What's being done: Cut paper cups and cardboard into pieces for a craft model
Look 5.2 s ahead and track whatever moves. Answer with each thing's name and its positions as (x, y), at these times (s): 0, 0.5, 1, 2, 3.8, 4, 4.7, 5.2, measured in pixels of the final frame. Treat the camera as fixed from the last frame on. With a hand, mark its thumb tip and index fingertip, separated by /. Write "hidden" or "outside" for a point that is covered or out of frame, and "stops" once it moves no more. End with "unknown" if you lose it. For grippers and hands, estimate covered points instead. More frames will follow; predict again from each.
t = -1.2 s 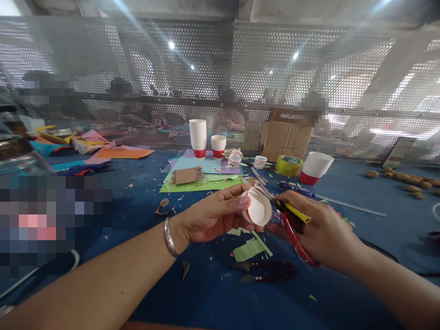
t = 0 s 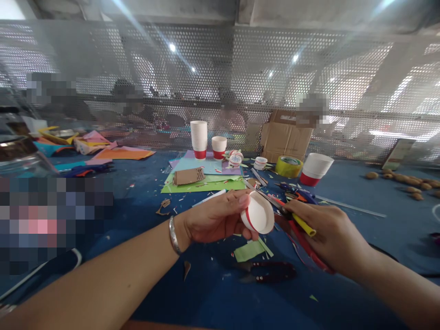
white paper cup base with red rim: (258, 213) (256, 222) (256, 206) (258, 217) (245, 194) (224, 172) (231, 194) (236, 204)
scissors with red and yellow handles: (289, 220) (290, 223) (289, 219) (289, 220) (290, 212) (284, 224) (279, 228) (278, 230)
left hand: (249, 197)/(269, 212) (247, 200)/(270, 215) (253, 221)/(257, 199) (253, 233)/(256, 209) (235, 190)/(252, 189) (219, 170)/(232, 167) (230, 176)/(244, 181) (245, 203)/(245, 199)
right hand: (284, 213)/(285, 221) (283, 220)/(285, 227) (282, 215)/(285, 222) (283, 217)/(284, 224) (277, 209)/(284, 217) (273, 222)/(284, 226) (279, 228)/(272, 216) (274, 220)/(271, 213)

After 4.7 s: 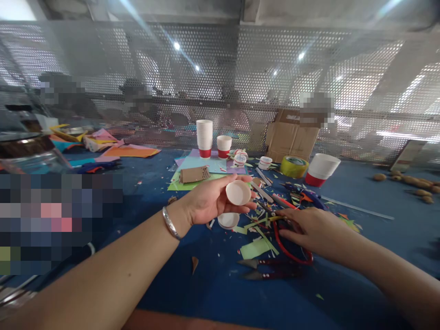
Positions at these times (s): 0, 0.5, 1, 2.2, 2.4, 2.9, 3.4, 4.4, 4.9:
white paper cup base with red rim: (239, 192) (243, 202) (264, 224) (248, 188) (249, 187) (257, 193) (264, 202) (268, 204) (266, 206)
scissors with red and yellow handles: (285, 227) (285, 230) (290, 244) (288, 222) (293, 207) (308, 196) (294, 211) (298, 214) (299, 218)
left hand: (238, 175)/(251, 180) (252, 202)/(253, 198) (275, 233)/(274, 216) (255, 197)/(253, 179) (258, 199)/(251, 179) (269, 209)/(259, 185) (275, 223)/(261, 193) (277, 225)/(261, 196) (274, 225)/(261, 199)
right hand: (285, 227)/(278, 215) (281, 219)/(277, 213) (277, 218)/(279, 229) (287, 225)/(285, 219) (282, 216)/(280, 204) (304, 197)/(295, 202) (277, 224)/(282, 204) (289, 212)/(289, 212) (286, 220)/(286, 214)

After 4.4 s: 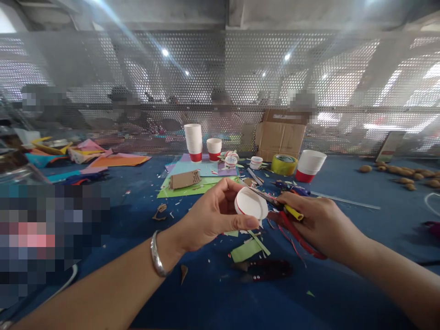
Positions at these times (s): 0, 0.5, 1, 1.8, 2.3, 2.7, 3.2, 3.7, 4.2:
white paper cup base with red rim: (251, 205) (249, 208) (252, 210) (252, 211) (251, 212) (251, 216) (251, 206) (257, 220) (255, 217)
left hand: (260, 226)/(245, 198) (256, 228)/(245, 201) (258, 228)/(248, 204) (253, 223)/(242, 205) (252, 222)/(242, 206) (250, 227)/(243, 209) (249, 214)/(243, 199) (256, 227)/(249, 207) (255, 223)/(253, 209)
right hand: (275, 212)/(276, 212) (272, 220)/(274, 213) (276, 216)/(276, 215) (279, 214)/(276, 215) (280, 214)/(276, 217) (283, 216)/(278, 220) (284, 211)/(280, 216) (279, 216)/(279, 220) (280, 216)/(279, 223)

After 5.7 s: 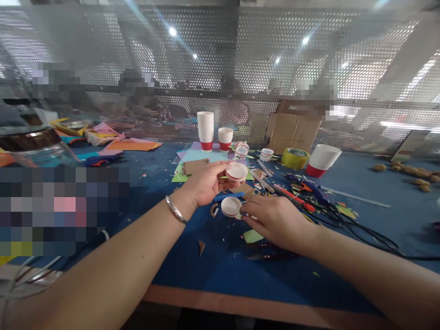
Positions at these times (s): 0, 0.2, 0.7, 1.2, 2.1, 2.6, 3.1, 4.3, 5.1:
white paper cup base with red rim: (236, 172) (236, 171) (236, 201) (233, 207) (250, 194) (252, 196) (251, 193) (260, 197) (261, 201)
white paper cup base with red rim: (231, 207) (230, 206) (231, 210) (232, 211) (250, 196) (254, 192) (252, 188) (258, 195) (258, 201)
left hand: (232, 165)/(238, 164) (232, 166)/(237, 165) (239, 190)/(239, 193) (234, 196)/(235, 196) (245, 181)/(243, 188) (262, 206)/(257, 195) (259, 200)/(253, 197) (258, 171)/(263, 189) (255, 174)/(257, 190)
right hand: (245, 216)/(243, 216) (242, 216)/(239, 217) (261, 198)/(256, 200) (261, 196)/(257, 199) (255, 192)/(254, 190) (257, 195)/(256, 188) (257, 200)/(257, 190) (267, 187)/(263, 188) (262, 190)/(262, 196)

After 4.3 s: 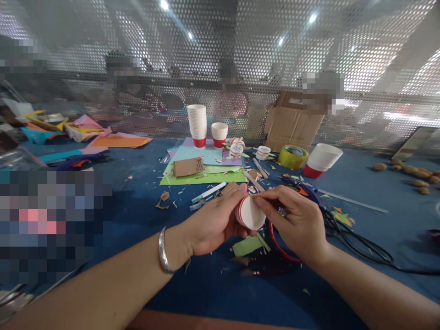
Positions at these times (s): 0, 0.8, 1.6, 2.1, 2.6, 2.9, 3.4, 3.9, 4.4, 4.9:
white paper cup base with red rim: (252, 213) (252, 217) (221, 180) (223, 183) (238, 194) (236, 185) (234, 185) (244, 187) stops
white paper cup base with red rim: (249, 213) (248, 219) (218, 187) (221, 189) (237, 198) (237, 189) (235, 188) (245, 191) stops
dark thread snips: (261, 265) (261, 265) (254, 268) (260, 246) (268, 202) (269, 200) (262, 198) (264, 198) (263, 200) (262, 203)
left hand: (250, 184)/(256, 203) (247, 187)/(249, 204) (212, 158)/(226, 175) (223, 167)/(232, 177) (246, 190)/(249, 184) (249, 188)/(250, 176) (242, 190)/(246, 169) (253, 203)/(255, 171) (251, 202)/(257, 172) (250, 204)/(258, 175)
right hand: (259, 201)/(255, 202) (254, 204)/(253, 210) (253, 276)/(258, 270) (262, 248)/(264, 256) (264, 196)/(267, 203) (268, 191)/(268, 201) (260, 196)/(256, 216) (263, 195)/(266, 221) (265, 195)/(272, 223) (263, 200)/(274, 225)

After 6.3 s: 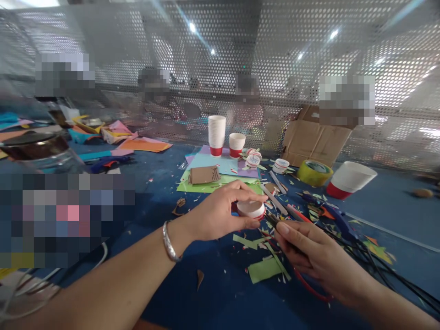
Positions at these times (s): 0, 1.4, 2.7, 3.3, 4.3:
white paper cup base with red rim: (251, 208) (259, 206) (260, 209) (259, 210) (251, 197)
white paper cup base with red rim: (252, 214) (263, 207) (265, 210) (264, 211) (252, 200)
dark thread snips: (275, 223) (279, 222) (281, 225) (278, 225) (283, 213)
left hand: (261, 226)/(272, 200) (270, 227)/(270, 194) (266, 225)/(278, 195) (260, 216)/(279, 195) (258, 198)/(262, 190)
right hand: (275, 221)/(285, 250) (278, 225)/(293, 249) (276, 234)/(299, 255) (274, 232)/(289, 253) (279, 222)/(292, 235)

